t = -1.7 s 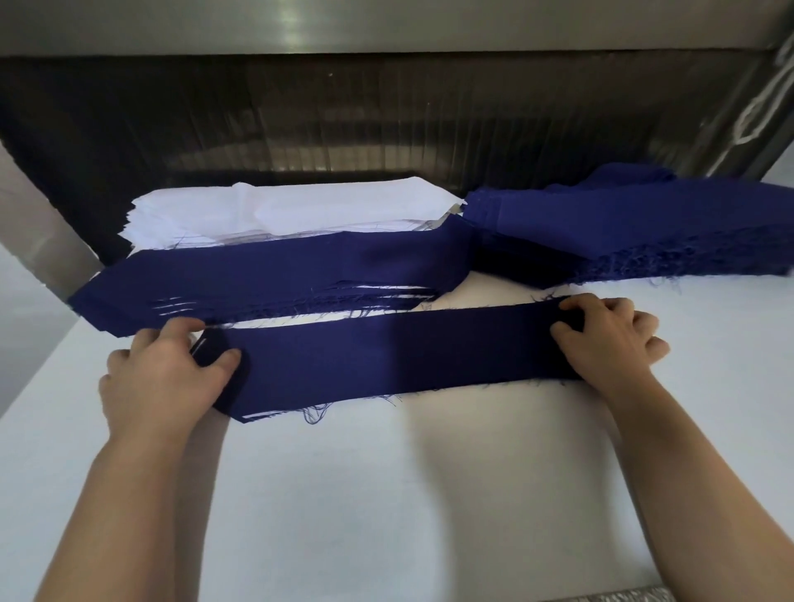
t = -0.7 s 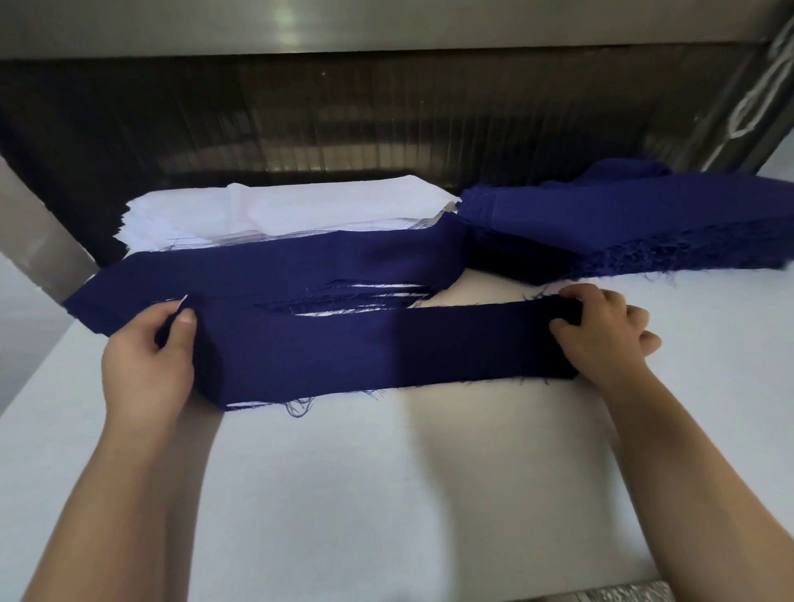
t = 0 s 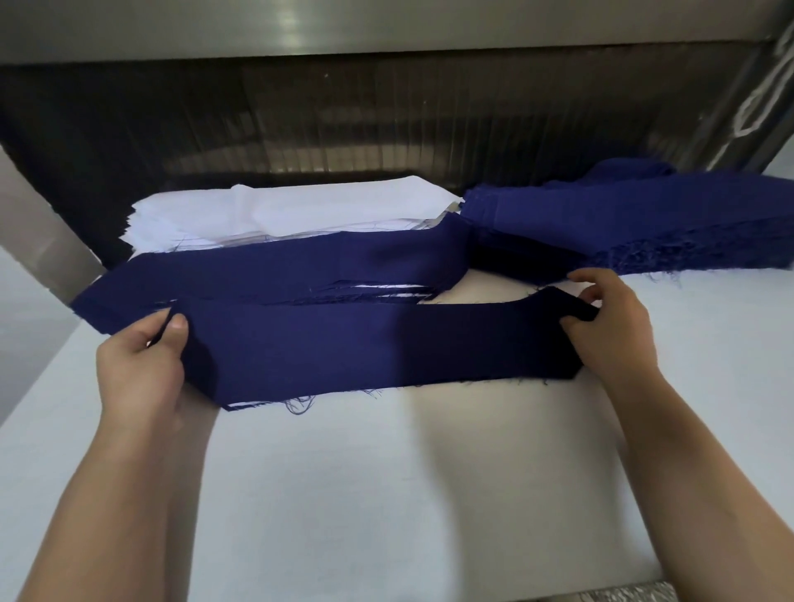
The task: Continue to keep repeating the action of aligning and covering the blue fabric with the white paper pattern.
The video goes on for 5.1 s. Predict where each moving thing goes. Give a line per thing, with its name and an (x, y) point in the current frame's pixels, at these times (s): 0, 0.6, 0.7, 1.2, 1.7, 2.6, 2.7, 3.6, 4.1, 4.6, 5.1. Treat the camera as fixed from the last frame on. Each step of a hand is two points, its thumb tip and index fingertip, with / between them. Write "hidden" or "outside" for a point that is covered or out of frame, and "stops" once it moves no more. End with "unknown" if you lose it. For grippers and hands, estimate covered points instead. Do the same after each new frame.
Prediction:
blue fabric strip with white lining: (385, 345) (385, 348) (387, 347) (387, 347) (384, 346) (333, 256) (331, 244) (306, 260) (304, 257) (302, 259) (293, 261)
left hand: (190, 320)/(218, 316) (193, 324)/(174, 289) (204, 324)/(168, 285) (233, 352)/(235, 302) (219, 330)/(227, 309) (171, 255)/(154, 245) (166, 244)/(149, 234) (200, 274)/(183, 256) (195, 283)/(143, 260) (192, 293)/(150, 265) (188, 292)/(165, 265)
right hand: (573, 318)/(570, 274) (580, 312)/(576, 266) (588, 312)/(572, 268) (594, 330)/(548, 314) (593, 333)/(546, 313) (524, 269)/(490, 250) (504, 259)/(475, 239) (447, 268)/(428, 254) (451, 268)/(431, 248) stops

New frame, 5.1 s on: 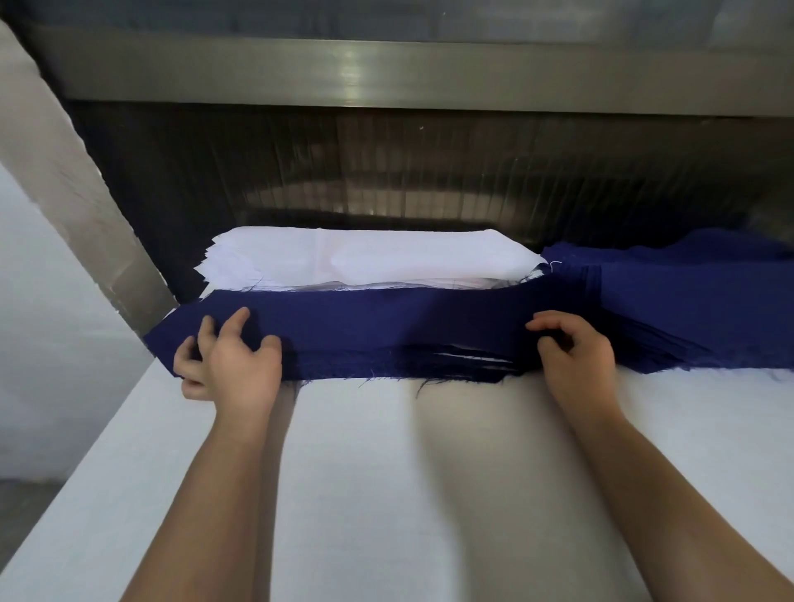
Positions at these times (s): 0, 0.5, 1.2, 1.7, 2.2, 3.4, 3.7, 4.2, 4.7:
blue fabric strip: (738, 298) (738, 298) (738, 298) (738, 298) (762, 297) outside (742, 329) (712, 330) (666, 376)
left hand: (263, 338)/(242, 307) (325, 339)/(332, 321) (440, 346)/(449, 336) (458, 363)/(468, 356) (435, 361)/(451, 352) (437, 358)/(450, 348) (487, 370)/(482, 308) (478, 388)/(487, 387) (457, 345)/(449, 370)
right hand: (544, 341)/(525, 323) (537, 347)/(524, 323) (614, 304)/(597, 282) (636, 300)/(629, 281) (652, 299)/(643, 275) (668, 307)/(670, 310) (533, 367)/(539, 371) (536, 398)/(512, 376) (501, 409)/(487, 407)

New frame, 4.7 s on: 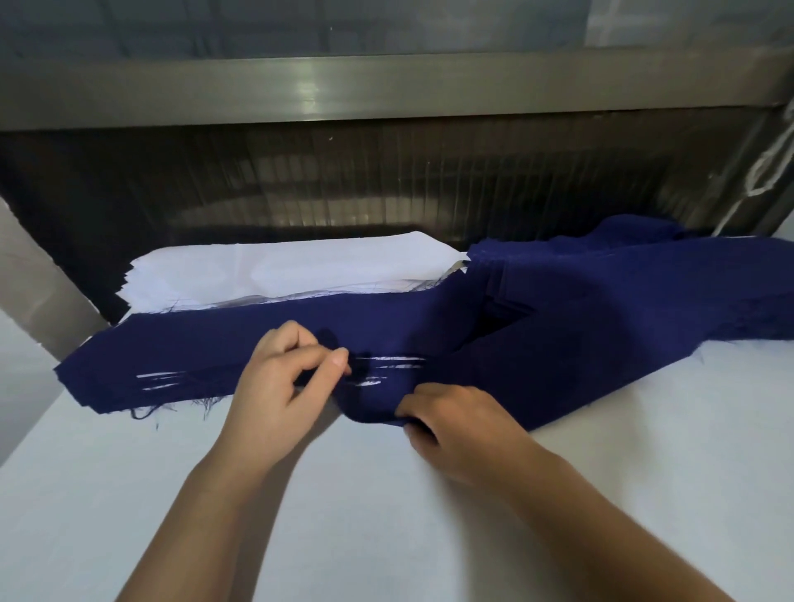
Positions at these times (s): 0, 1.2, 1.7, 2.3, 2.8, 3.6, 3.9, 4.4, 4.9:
blue fabric strip: (552, 360) (419, 434) (392, 438) (382, 456) stops
white paper pattern: (295, 266) (295, 266) (295, 266) (295, 266) (295, 266) (295, 266) (300, 269) (301, 263) (311, 269)
left hand: (345, 349)/(349, 374) (306, 437)/(282, 423) (259, 406)/(245, 416) (238, 338)/(235, 342) (252, 272)/(236, 255) (255, 297)/(234, 270) (233, 292)/(236, 275) (239, 265)/(242, 281) (242, 263)/(247, 274)
right hand: (403, 407)/(395, 406) (463, 402)/(464, 392) (467, 385)/(463, 359) (441, 332)/(436, 307) (389, 277)/(399, 244) (385, 292)/(386, 266) (391, 291)/(395, 257) (363, 297)/(375, 256) (401, 275)/(382, 244)

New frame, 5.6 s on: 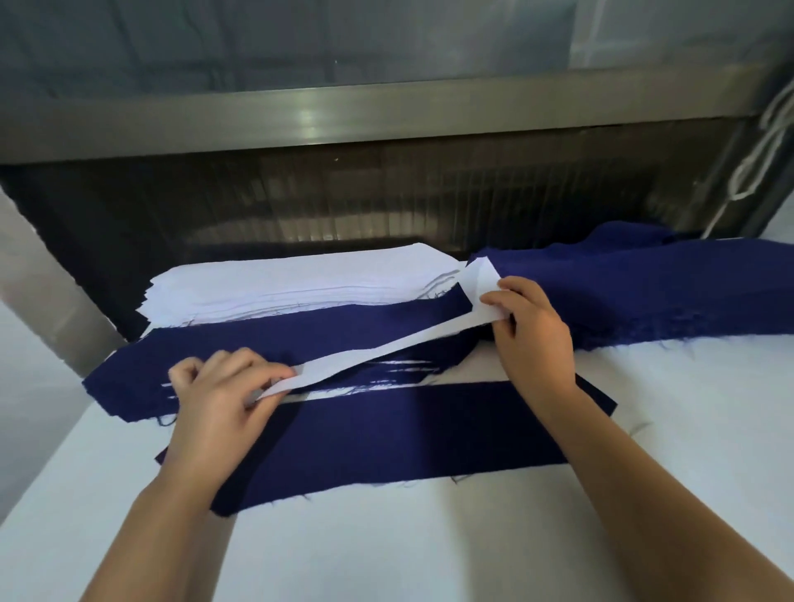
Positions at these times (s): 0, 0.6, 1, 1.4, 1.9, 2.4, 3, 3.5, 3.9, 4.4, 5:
white paper pattern: (378, 350) (404, 422) (403, 427) (409, 431) (408, 430) (409, 434) (409, 437) (405, 440) stops
left hand: (290, 378)/(293, 378) (223, 422)/(253, 399) (206, 426)/(240, 418) (243, 422)/(254, 426) (220, 434)/(254, 427) (221, 443)/(257, 439) (223, 448)/(254, 453) (218, 441)/(256, 453) (215, 427)/(249, 428) (223, 317)/(231, 308) (233, 297)/(219, 307)
right hand: (500, 311)/(486, 293) (590, 400)/(548, 386) (600, 430)/(551, 409) (571, 396)/(557, 403) (584, 408)/(570, 397) (590, 411)/(566, 396) (595, 413)/(561, 401) (586, 406)/(567, 401) (565, 389)/(557, 381) (419, 285)/(416, 256) (403, 269)/(418, 266)

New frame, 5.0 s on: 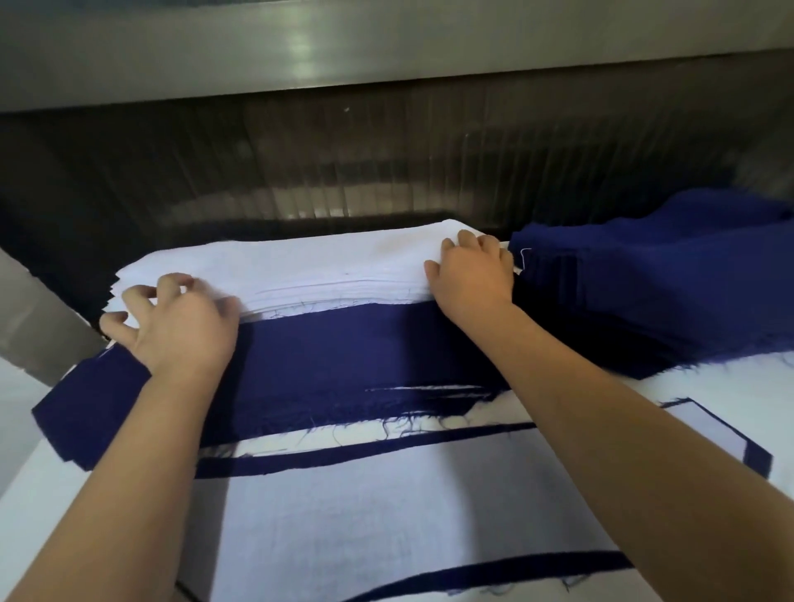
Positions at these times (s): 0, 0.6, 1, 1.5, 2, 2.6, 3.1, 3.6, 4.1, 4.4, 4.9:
white paper pattern: (316, 258) (325, 254) (327, 264) (356, 348) (416, 462) (446, 502) (462, 536) (465, 536) (470, 540) stops
left hand: (220, 293)/(204, 304) (189, 282)/(196, 289) (178, 288)/(177, 289) (163, 362)/(160, 363) (189, 517)/(201, 517) (191, 487)/(204, 485) (210, 538)/(224, 540) (229, 542)/(231, 533) (228, 541)/(230, 535) (230, 539)/(231, 537) (216, 533)/(230, 515)
right hand: (434, 255)/(451, 250) (454, 256)/(449, 273) (446, 243)/(446, 244) (515, 304)/(508, 296) (610, 408)/(593, 415) (644, 404)/(609, 387) (669, 421)/(636, 423) (677, 423)/(643, 414) (671, 425)/(642, 420) (680, 426)/(645, 421) (673, 417)/(641, 402)

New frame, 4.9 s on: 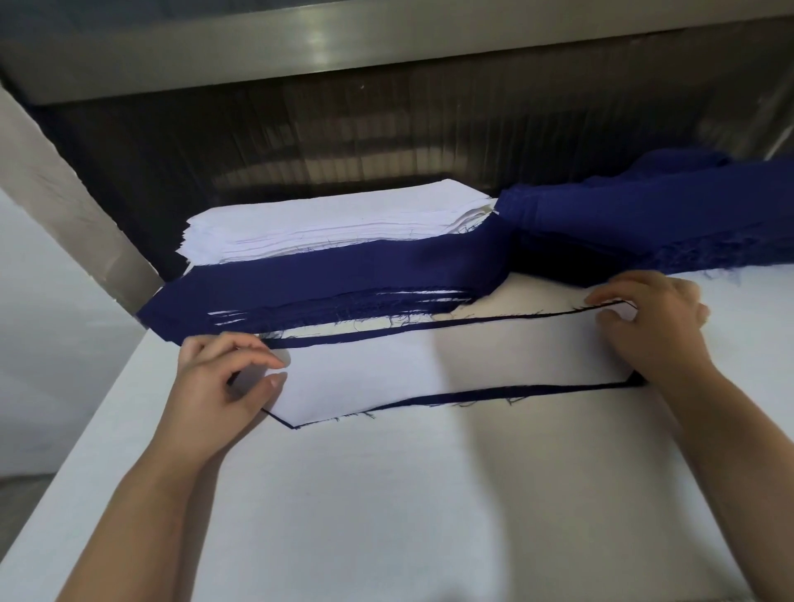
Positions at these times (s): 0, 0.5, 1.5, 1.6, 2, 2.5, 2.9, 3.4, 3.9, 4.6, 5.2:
blue fabric strip: (689, 207) (689, 207) (731, 199) (734, 199) (733, 199) (678, 216) (599, 248) (480, 272) (461, 308) (458, 331) (456, 333)
left hand: (273, 382)/(284, 365) (262, 378)/(277, 371) (362, 308)/(375, 307) (363, 310)/(376, 309) (369, 314)/(383, 314) (394, 310)/(390, 261) (394, 310)/(404, 305) (300, 281)/(316, 270) (247, 274)/(278, 299) (278, 315)/(289, 301) (289, 313)/(296, 292)
right hand: (606, 310)/(583, 301) (587, 319)/(570, 315) (574, 204)/(570, 207) (573, 200)/(571, 204) (577, 201)/(581, 214) (480, 255)/(490, 251) (418, 312)/(433, 310) (581, 290)/(568, 257) (629, 285)/(615, 264) (671, 297)/(630, 256) (662, 293)/(627, 258)

